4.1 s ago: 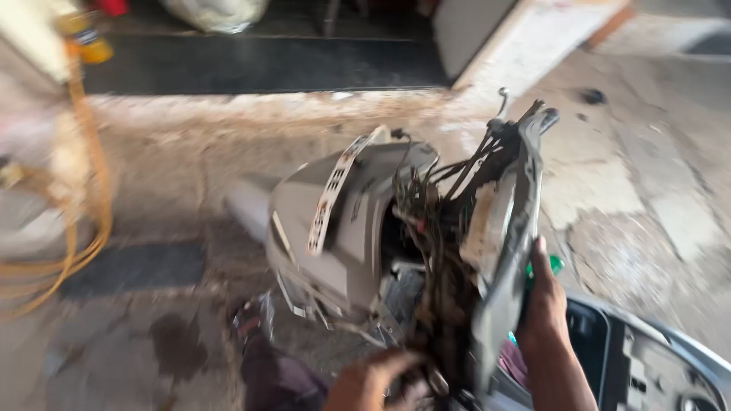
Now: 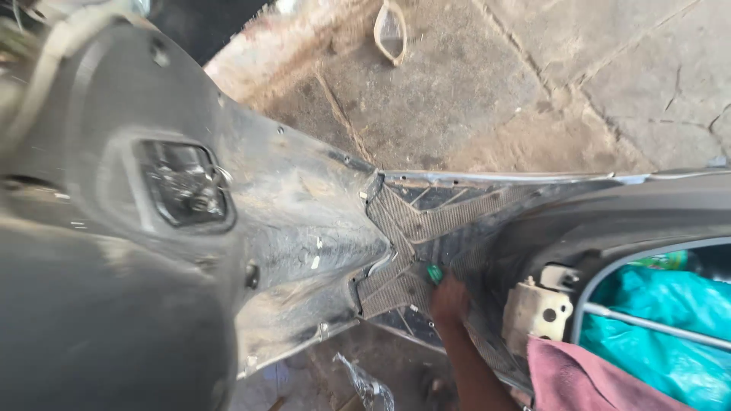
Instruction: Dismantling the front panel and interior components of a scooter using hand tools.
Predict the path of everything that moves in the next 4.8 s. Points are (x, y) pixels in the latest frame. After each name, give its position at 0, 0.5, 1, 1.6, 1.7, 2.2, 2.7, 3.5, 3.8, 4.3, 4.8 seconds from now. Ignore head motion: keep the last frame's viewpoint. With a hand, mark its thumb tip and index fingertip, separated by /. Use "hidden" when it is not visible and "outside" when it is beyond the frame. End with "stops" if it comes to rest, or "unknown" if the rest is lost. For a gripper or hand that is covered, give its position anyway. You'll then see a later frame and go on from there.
long screwdriver with green handle and yellow shaft: (435, 275) (314, 392) (292, 381) (302, 333) (293, 324) (287, 327) (271, 344) (275, 332) (254, 330) outside outside
small metal screw: hidden (232, 352) (235, 346) (240, 337) (227, 336) (221, 350) hidden hidden hidden hidden hidden
right hand: (443, 283)/(447, 275) (236, 390)/(248, 355) (239, 383)/(246, 350) (260, 356)/(225, 329) (246, 340)/(217, 329) (239, 349)/(220, 349) (211, 362)/(204, 355) (221, 352)/(212, 340) (236, 344)/(225, 318) (216, 348)/(224, 351) (200, 338)/(224, 339)

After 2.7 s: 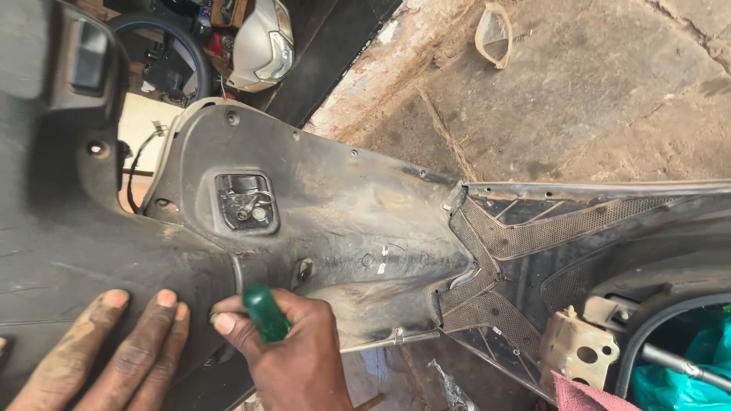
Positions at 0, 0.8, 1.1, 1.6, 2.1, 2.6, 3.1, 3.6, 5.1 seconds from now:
long screwdriver with green handle and yellow shaft: (270, 320) (273, 310) (258, 306) (298, 401) (263, 406) (442, 346) (486, 361) (446, 396) (419, 403)
left hand: (157, 368)/(165, 314) (176, 365)/(217, 280) (186, 325)/(193, 280) (200, 299)/(194, 299) (207, 287)/(232, 271) (244, 278)/(256, 277) (241, 287)/(251, 296) (235, 303)/(244, 314) (236, 294)/(244, 308)
right hand: (216, 321)/(219, 317) (226, 316)/(226, 307) (241, 314)/(238, 293) (228, 314)/(237, 318) (217, 304)/(238, 309) (669, 361)/(591, 383) (614, 381)/(576, 364) outside/(515, 409) outside

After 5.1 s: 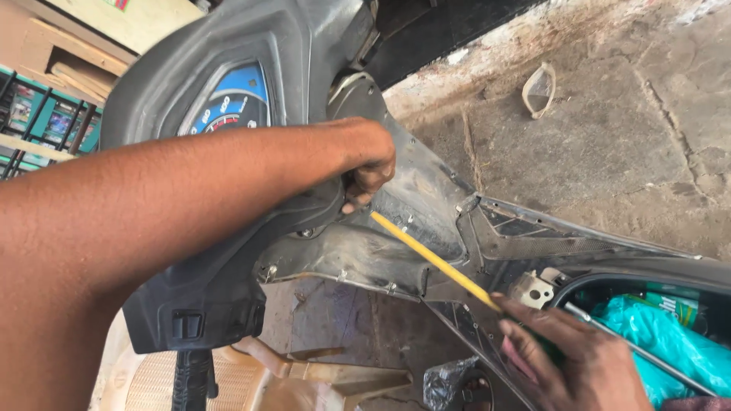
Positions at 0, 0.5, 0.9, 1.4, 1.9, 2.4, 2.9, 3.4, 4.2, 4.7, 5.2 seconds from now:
left hand: (344, 198)/(343, 210) (345, 200)/(346, 210) (344, 201)/(349, 210) (343, 202)/(350, 211) (437, 238)/(437, 208) (440, 245)/(447, 247) (418, 240)/(440, 247) (424, 235)/(437, 247) (328, 224)/(324, 220) (329, 220)/(330, 227) (359, 216)/(383, 209)
right hand: (502, 336)/(498, 300) (518, 339)/(515, 301) (511, 337)/(506, 299) (501, 338)/(499, 302) (506, 321)/(493, 277) (529, 329)/(546, 304) (538, 330)/(549, 291) (513, 328)/(536, 303) (536, 342)/(546, 319) (517, 326)/(520, 305) (534, 324)/(533, 316)

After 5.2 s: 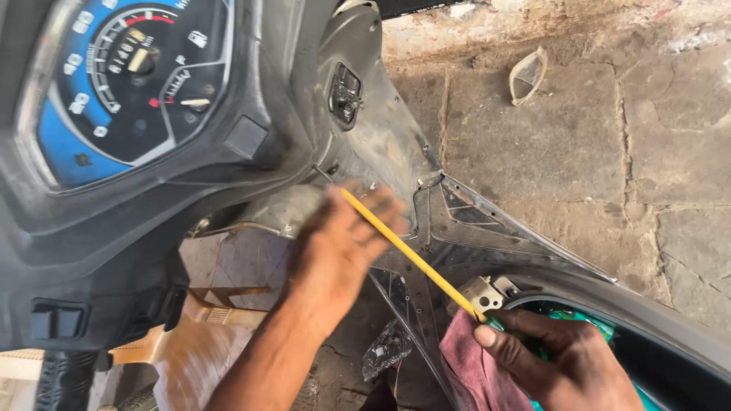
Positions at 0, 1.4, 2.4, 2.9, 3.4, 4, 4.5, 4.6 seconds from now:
long screwdriver with green handle and yellow shaft: (440, 282) (440, 283) (445, 265) (445, 272) (446, 279) (447, 277) (422, 285) (426, 283)
left hand: (334, 189)/(362, 183) (305, 174)/(329, 174) (315, 172)/(335, 166) (312, 171)/(333, 167) (319, 175)/(329, 160) (328, 180)/(333, 159) (389, 234)/(409, 214) (401, 237)/(409, 233)
right hand: (490, 341)/(488, 328) (480, 337)/(477, 330) (439, 323)/(445, 305) unknown

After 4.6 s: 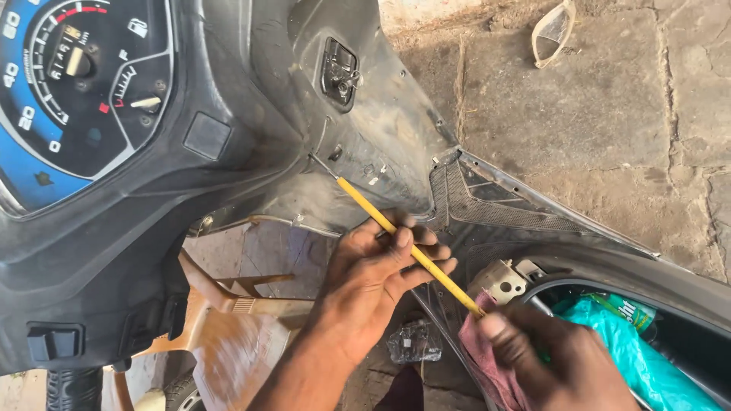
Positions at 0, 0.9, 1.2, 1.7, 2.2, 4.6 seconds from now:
long screwdriver with green handle and yellow shaft: (440, 275) (440, 282) (445, 282) (446, 280) (446, 277) (511, 212)
left hand: (407, 229)/(417, 223) (375, 196)/(384, 207) (382, 210)/(389, 195) (400, 227)/(402, 225) (408, 236)/(405, 226) (101, 366)/(39, 328)
right hand: (487, 325)/(482, 323) (484, 355)/(510, 341) (505, 323)/(500, 334) (469, 355)/(499, 321) (488, 356)/(512, 319) (535, 281)/(540, 268)

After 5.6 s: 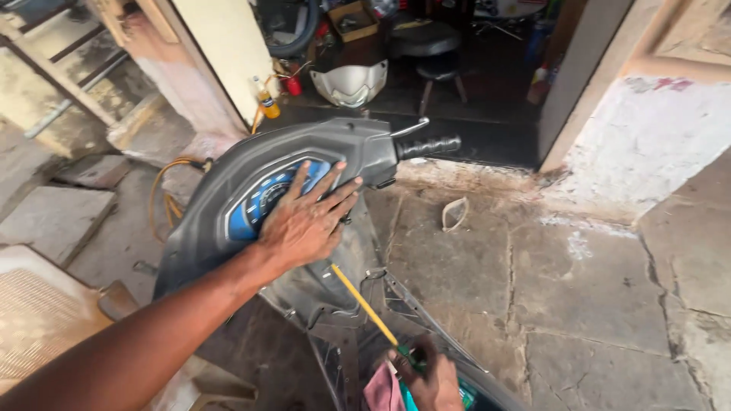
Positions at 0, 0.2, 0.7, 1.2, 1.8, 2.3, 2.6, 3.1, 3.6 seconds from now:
long screwdriver with green handle and yellow shaft: (379, 323) (377, 323) (370, 332) (386, 328) (391, 333) (388, 332) (388, 331) (392, 334) (389, 327)
left hand: (339, 230)/(353, 193) (325, 240)/(331, 217) (367, 312)/(368, 303) (234, 336)/(153, 337) (228, 323)/(173, 324) (227, 329)/(156, 311) (227, 332)/(160, 311) (230, 329)/(164, 313) (230, 330)/(167, 311)
right hand: (394, 354)/(412, 349) (397, 346)/(403, 362) (400, 352)/(392, 374) (404, 366)/(414, 353) (415, 346)/(416, 373) (405, 352)/(414, 378) (407, 348)/(408, 370) (411, 351)/(417, 378) (395, 350)/(419, 348)

